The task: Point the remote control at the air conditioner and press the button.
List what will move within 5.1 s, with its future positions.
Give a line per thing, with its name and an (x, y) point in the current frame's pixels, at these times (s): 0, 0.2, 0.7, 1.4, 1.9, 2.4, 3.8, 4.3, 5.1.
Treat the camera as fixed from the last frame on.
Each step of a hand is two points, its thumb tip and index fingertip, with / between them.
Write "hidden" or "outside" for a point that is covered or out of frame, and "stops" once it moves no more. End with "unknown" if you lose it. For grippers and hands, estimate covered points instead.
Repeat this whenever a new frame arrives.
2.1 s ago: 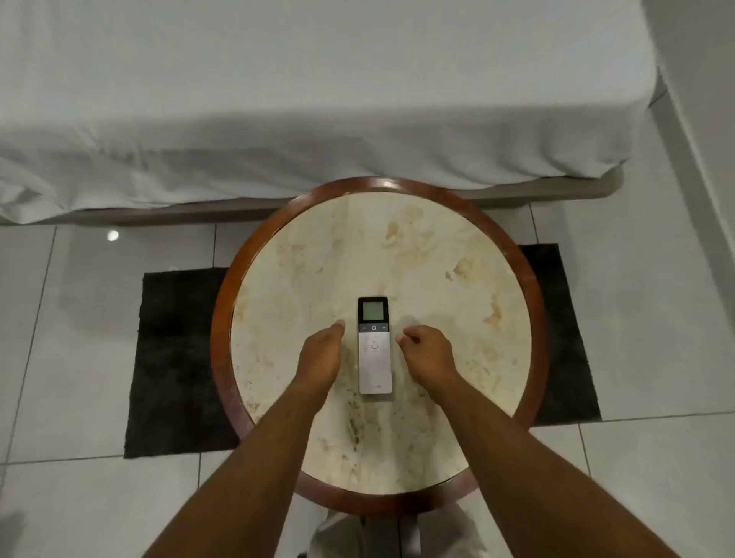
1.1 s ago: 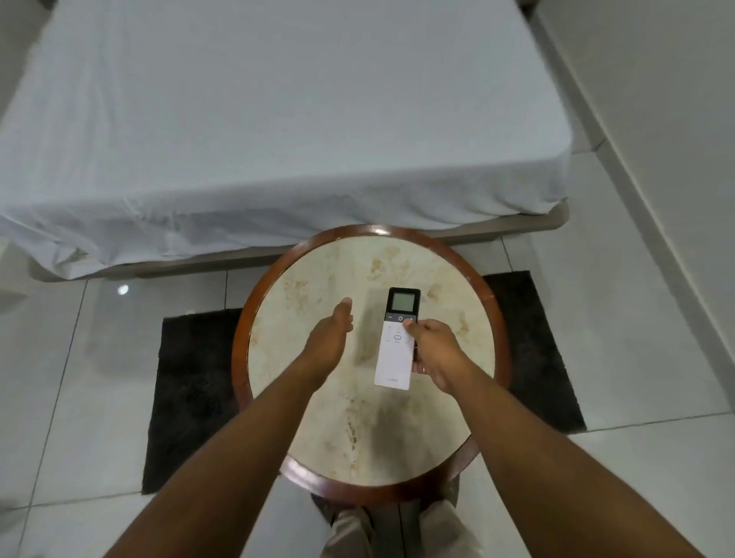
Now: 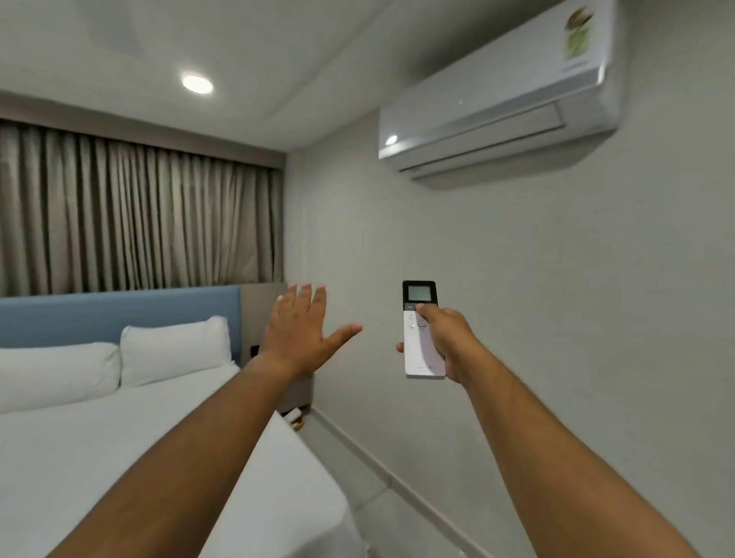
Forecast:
white and black remote control: (423, 329) (466, 282) (527, 234) (521, 198) (518, 196) (509, 200) (502, 213) (505, 207) (508, 207)
left hand: (360, 320)/(322, 276) (391, 279)/(351, 225) (435, 231)/(387, 164) (441, 203)/(384, 139) (436, 206)/(379, 144) (430, 208)/(374, 146) (430, 212)/(379, 150) (429, 213)/(376, 149) (437, 216)/(388, 158)
right hand: (422, 306)/(420, 315) (463, 260)/(460, 269) (522, 214)/(521, 224) (518, 172)/(519, 184) (512, 169)/(515, 185) (508, 171)/(502, 191) (502, 202)/(488, 208) (503, 199)/(490, 203) (507, 201)/(497, 206)

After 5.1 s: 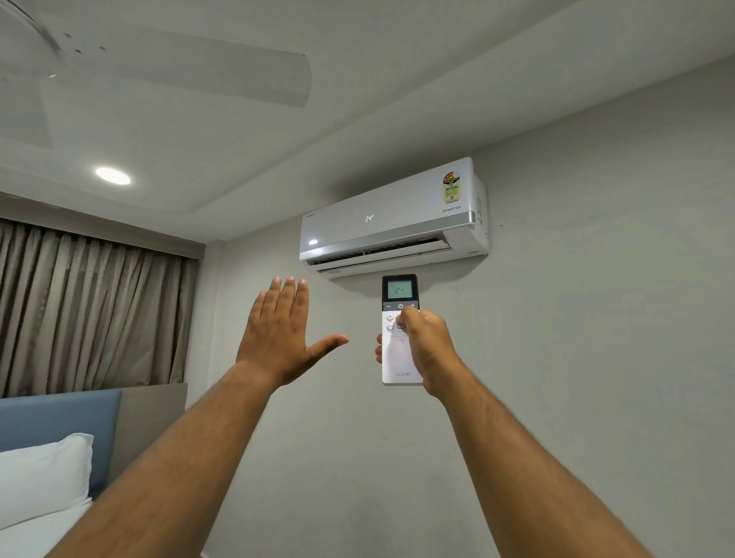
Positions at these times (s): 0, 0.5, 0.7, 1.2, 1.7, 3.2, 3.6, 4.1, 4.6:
white and black remote control: (402, 329) (401, 333) (403, 333) (405, 339) (395, 341) (390, 318) (391, 322) stops
left hand: (340, 336)/(298, 279) (352, 340)/(307, 285) (357, 343)/(313, 288) (361, 352)/(317, 296) (350, 351)/(305, 297) (332, 328)/(287, 274) (333, 331)/(287, 276) (335, 335)/(291, 280) (336, 337)/(292, 282)
right hand: (400, 324)/(393, 327) (400, 326)/(393, 329) (403, 326)/(395, 328) (405, 332)/(398, 333) (394, 334)/(388, 336) (388, 308)/(383, 313) (389, 312)/(384, 316) stops

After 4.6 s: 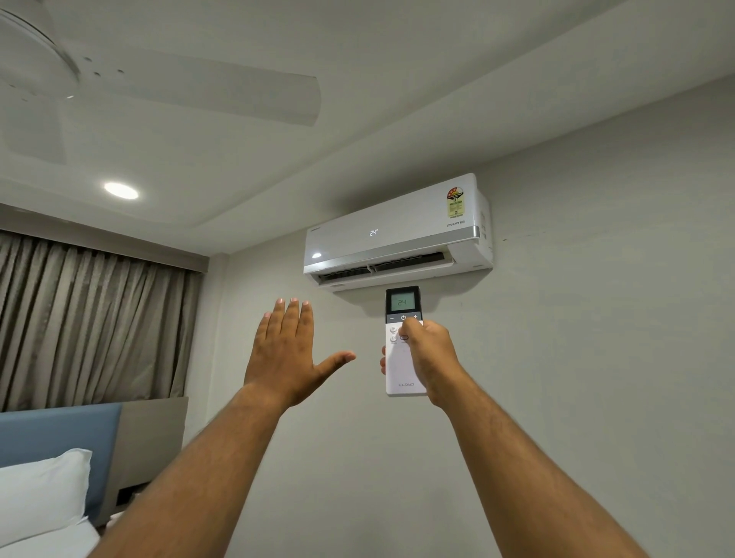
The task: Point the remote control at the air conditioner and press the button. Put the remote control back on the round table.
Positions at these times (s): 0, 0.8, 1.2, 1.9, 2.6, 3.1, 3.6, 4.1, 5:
white and black remote control: (405, 341) (392, 341) (384, 340) (382, 342) (270, 364) (58, 483) outside outside hidden
left hand: (349, 354)/(304, 298) (333, 349)/(289, 294) (323, 346)/(278, 294) (320, 348)/(274, 300) (230, 342)/(233, 376) (9, 472)/(29, 484) outside unknown
right hand: (404, 331)/(399, 336) (389, 333)/(384, 336) (382, 333)/(376, 335) (393, 330)/(377, 338) (287, 350)/(267, 358) (82, 462)/(41, 484) outside outside unknown

